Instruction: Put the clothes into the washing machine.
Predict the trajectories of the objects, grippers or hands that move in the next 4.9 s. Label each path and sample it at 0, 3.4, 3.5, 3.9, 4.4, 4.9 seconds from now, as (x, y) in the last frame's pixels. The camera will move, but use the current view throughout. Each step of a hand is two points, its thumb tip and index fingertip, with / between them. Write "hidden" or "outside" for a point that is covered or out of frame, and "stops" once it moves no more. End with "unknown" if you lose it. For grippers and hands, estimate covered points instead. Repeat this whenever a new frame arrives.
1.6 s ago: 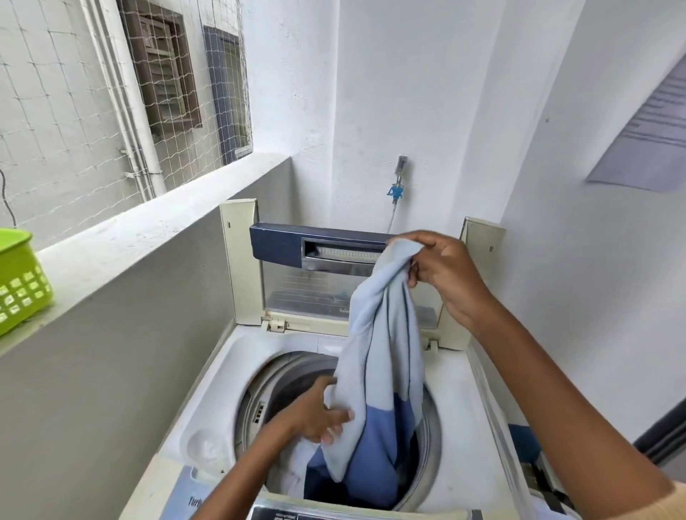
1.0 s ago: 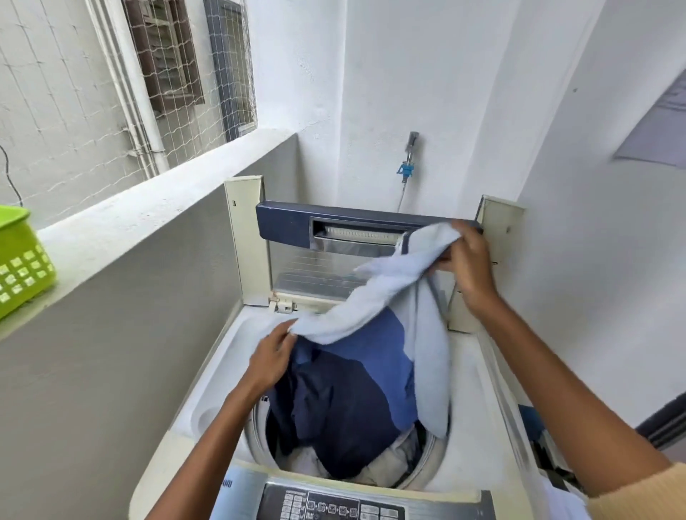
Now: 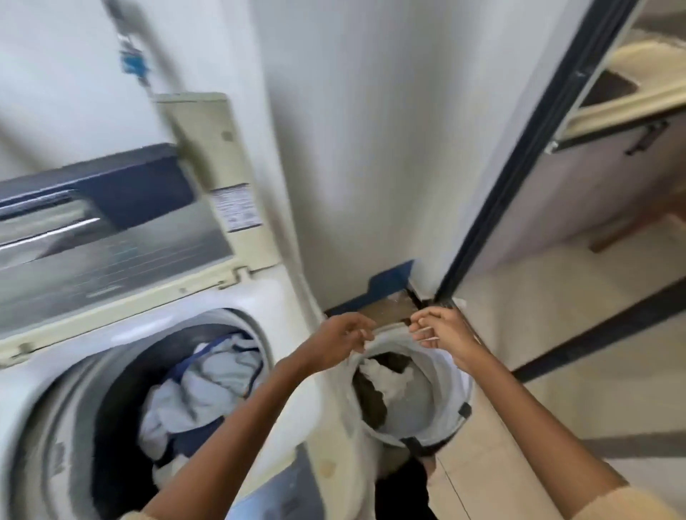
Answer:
khaki shorts: (372, 395) hidden (56, 451) (69, 436) (123, 392) (169, 405)
right hand: (423, 322)/(413, 323) (96, 409)/(85, 427) (89, 465)/(81, 454) (144, 383)/(132, 389) (120, 287)/(116, 287) (168, 354)/(157, 328)

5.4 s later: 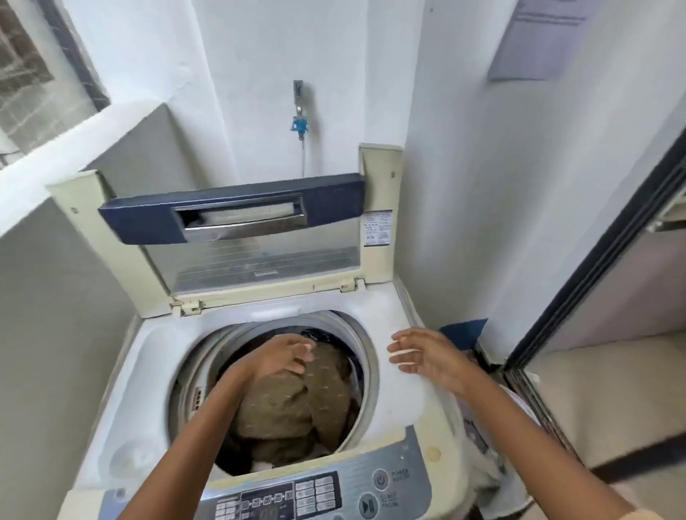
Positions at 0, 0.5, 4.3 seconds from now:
white shirt: hidden (499, 414) (244, 371)
left hand: (308, 344)/(315, 347) (479, 352)/(468, 355) (203, 334)/(206, 335)
right hand: (399, 339)/(393, 340) (532, 409)/(529, 407) (290, 301)/(277, 301)

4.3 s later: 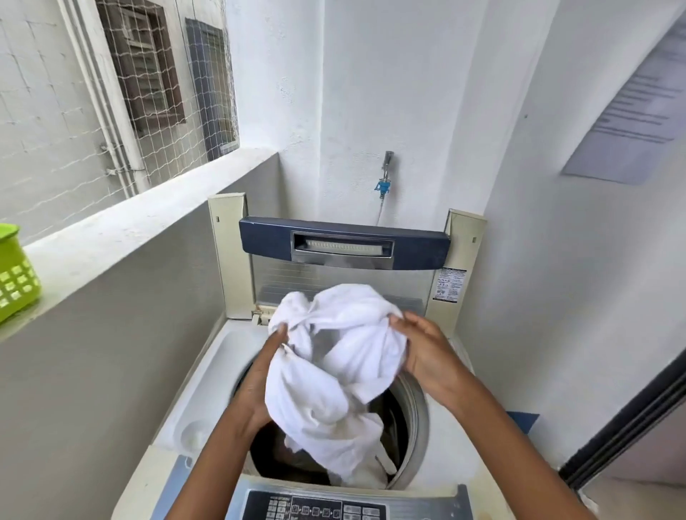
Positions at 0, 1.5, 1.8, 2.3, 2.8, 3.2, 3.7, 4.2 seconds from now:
white shirt: (332, 375) (332, 350) (301, 356) (346, 344) (322, 288) (318, 336) (326, 343) (334, 310)
left hand: (316, 331)/(313, 334) (302, 269)/(314, 270) (276, 269)/(300, 268) (274, 297)/(277, 301) (328, 367)/(291, 346) (235, 307)/(247, 312) (245, 235)/(245, 230) (227, 216)/(246, 229)
right hand: (385, 324)/(376, 321) (376, 338)/(372, 326) (354, 363)/(346, 368) (376, 247)/(386, 221) (369, 178)/(378, 144) (383, 273)/(376, 213) (437, 269)/(440, 273) (437, 251)/(428, 239)

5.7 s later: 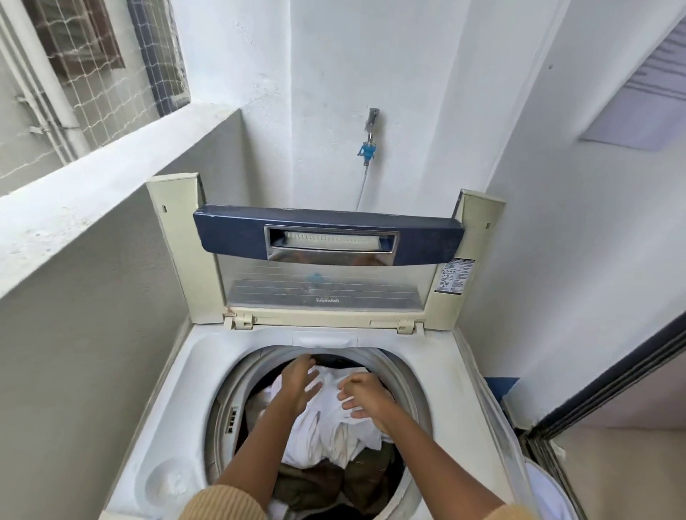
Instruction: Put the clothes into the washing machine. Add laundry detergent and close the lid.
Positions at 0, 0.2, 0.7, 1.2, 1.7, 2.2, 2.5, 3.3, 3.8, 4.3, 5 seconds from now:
white detergent drawer: (325, 340) (325, 340) (324, 340) (326, 338) (325, 343) (325, 352) stops
left hand: (313, 354)/(318, 358) (314, 331)/(320, 345) (313, 326)/(324, 344) (313, 321)/(329, 345) (311, 329)/(319, 359) (311, 349)/(326, 369) (312, 354)/(321, 373) (234, 386)/(248, 390) unknown
right hand: (344, 386)/(338, 390) (344, 392)/(337, 395) (340, 400)/(333, 402) (341, 402)/(334, 399) (360, 401)/(353, 399) (349, 367)/(350, 363) (356, 378)/(360, 363) (289, 350)/(281, 354) outside unknown

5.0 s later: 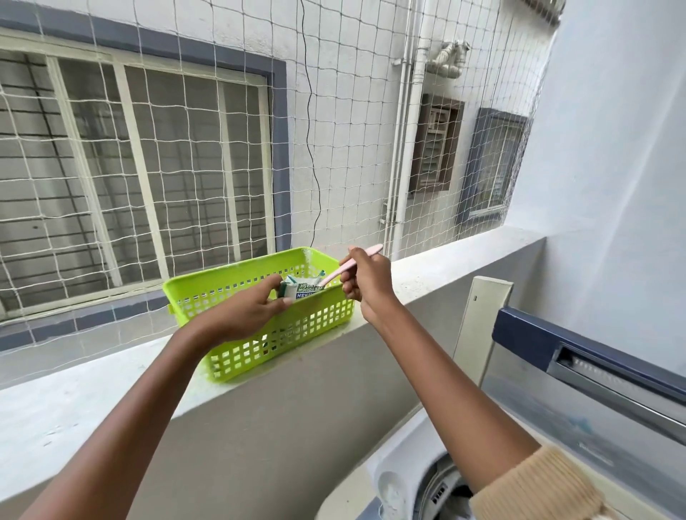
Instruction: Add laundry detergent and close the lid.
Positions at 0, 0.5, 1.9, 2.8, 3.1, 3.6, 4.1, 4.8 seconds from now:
pink plastic spoon: (345, 267) (347, 264) (630, 518) outside (608, 487) (467, 296) (368, 247) (321, 258)
left hand: (292, 297)/(290, 286) (293, 299)/(284, 300) (535, 508)/(534, 478) outside/(525, 476) (470, 412)/(480, 398) (326, 277)/(341, 269) (288, 290)/(274, 276) (287, 293)/(285, 293)
right hand: (350, 252)/(343, 266) (374, 248)/(365, 254) outside outside (637, 496)/(630, 494) (493, 286)/(484, 289) (395, 228)/(387, 234) (315, 248)/(311, 263)

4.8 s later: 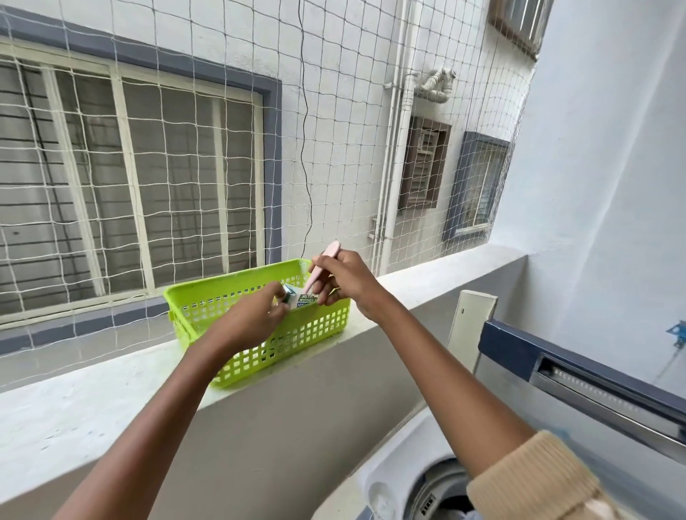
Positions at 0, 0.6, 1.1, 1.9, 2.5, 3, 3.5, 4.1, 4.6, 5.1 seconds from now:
pink plastic spoon: (320, 268) (352, 272) (511, 352) outside outside outside (497, 377) (342, 266) (330, 278) (324, 274)
left hand: (286, 301)/(284, 301) (298, 302)/(287, 297) (433, 340)/(446, 340) outside/(523, 500) outside/(521, 498) outside/(510, 495) (456, 470)/(460, 469) (402, 449)/(416, 454) (400, 464)/(417, 470) (480, 518)/(481, 478)
right hand: (315, 259)/(311, 273) (384, 258)/(374, 264) (565, 342)/(548, 347) outside outside outside (553, 367)/(538, 370) (373, 248)/(364, 254) (347, 278)/(344, 268) (565, 501)/(556, 499)

